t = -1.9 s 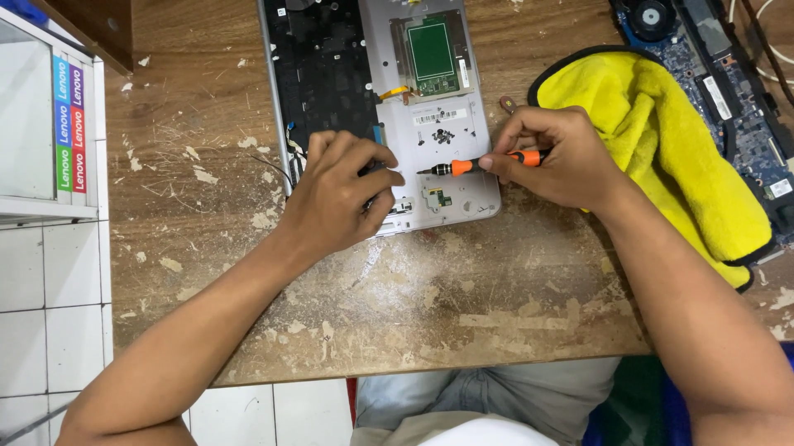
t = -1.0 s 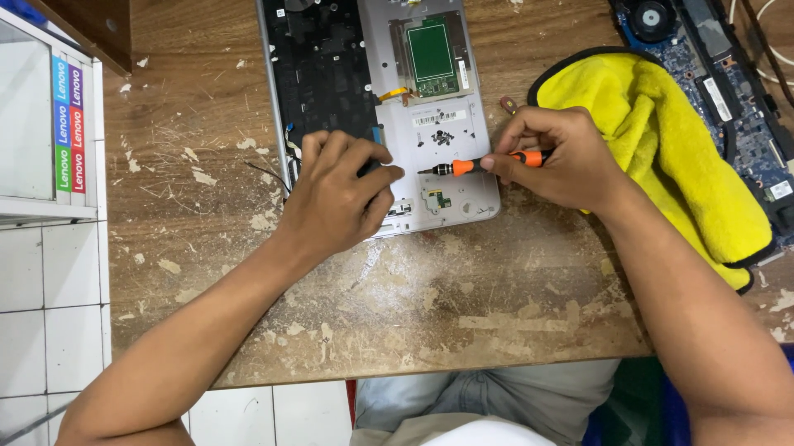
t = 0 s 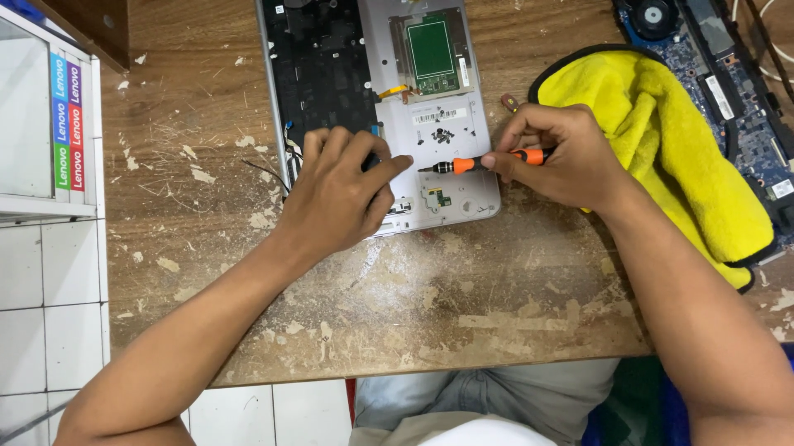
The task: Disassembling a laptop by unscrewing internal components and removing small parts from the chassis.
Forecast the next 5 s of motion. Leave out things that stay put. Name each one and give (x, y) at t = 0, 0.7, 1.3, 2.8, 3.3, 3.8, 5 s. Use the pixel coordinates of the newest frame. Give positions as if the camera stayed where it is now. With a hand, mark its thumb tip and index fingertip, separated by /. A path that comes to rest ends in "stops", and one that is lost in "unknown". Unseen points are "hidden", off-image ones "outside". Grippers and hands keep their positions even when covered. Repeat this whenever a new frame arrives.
orange and black precision screwdriver: (488, 162) (487, 162) (483, 166) (482, 166) (484, 164) (497, 157) (510, 158)
left hand: (381, 178)/(401, 171) (376, 176)/(396, 163) (374, 175)/(385, 174) (376, 178)/(398, 163) (380, 177)/(399, 165) (393, 183)/(407, 164) (422, 209)/(418, 183)
right hand: (488, 162)/(498, 153) (488, 162)/(498, 153) (483, 165)/(492, 158) (477, 164)/(489, 157) (481, 165)/(495, 161) (504, 160)/(503, 146) (506, 168)/(496, 159)

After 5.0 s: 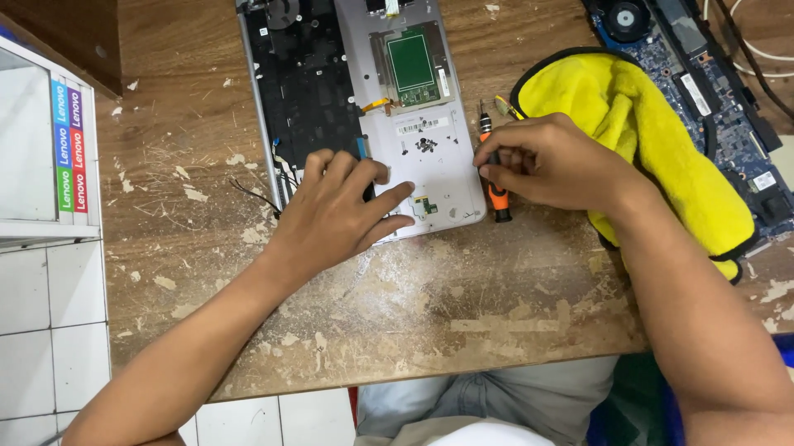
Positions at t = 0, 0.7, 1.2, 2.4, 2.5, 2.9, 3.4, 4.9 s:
small silver metal bracket: (421, 208) (421, 208) (421, 208) (419, 209) (419, 209) (417, 209) (419, 208) (447, 209)
right hand: (490, 174)/(479, 166) (489, 177)/(480, 164) (454, 202)/(454, 193) (426, 219)/(425, 204) (426, 219)/(425, 204) (424, 220)/(423, 203) (424, 221)/(423, 204) (449, 215)/(449, 210)

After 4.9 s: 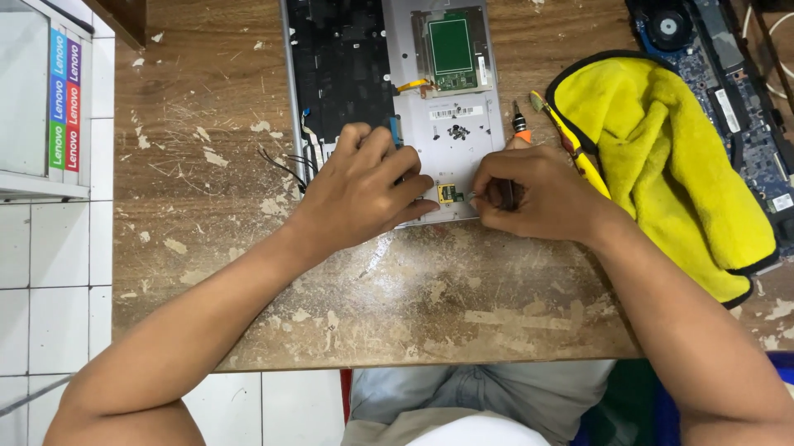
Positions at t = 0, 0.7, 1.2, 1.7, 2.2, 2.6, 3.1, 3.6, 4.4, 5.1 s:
small silver metal bracket: (473, 199) (475, 200) (493, 188) (482, 191) (477, 182) stops
right hand: (475, 205)/(476, 200) (477, 209)/(479, 205) (500, 197)/(502, 194) (492, 195)/(491, 193) (488, 187)/(487, 186) (489, 186)/(485, 185) (485, 186)/(481, 187) (491, 184)/(490, 184) (486, 189)/(485, 189) (485, 191)/(484, 189)

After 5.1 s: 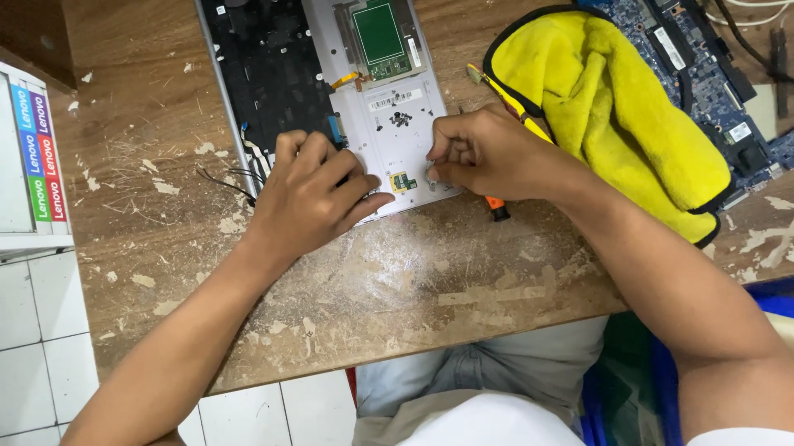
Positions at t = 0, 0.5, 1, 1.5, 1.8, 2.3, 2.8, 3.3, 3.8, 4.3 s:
small silver metal bracket: (431, 167) (434, 165) (433, 165) (445, 143) (443, 143) (422, 157) (414, 157) (413, 160) stops
left hand: (392, 193)/(368, 186) (392, 193)/(368, 188) (392, 192)/(367, 189) (430, 210)/(429, 189) (412, 191)/(405, 184) (407, 193)/(398, 178) (401, 195)/(396, 159) (402, 192)/(390, 165) stops
right hand: (440, 173)/(437, 171) (441, 172)/(441, 164) (439, 171)/(440, 166) (451, 151)/(444, 127) (444, 163)/(437, 142) (426, 164)/(425, 162) (422, 153)/(404, 140) (426, 153)/(413, 156) (423, 154)/(410, 159) (419, 157)/(409, 160)

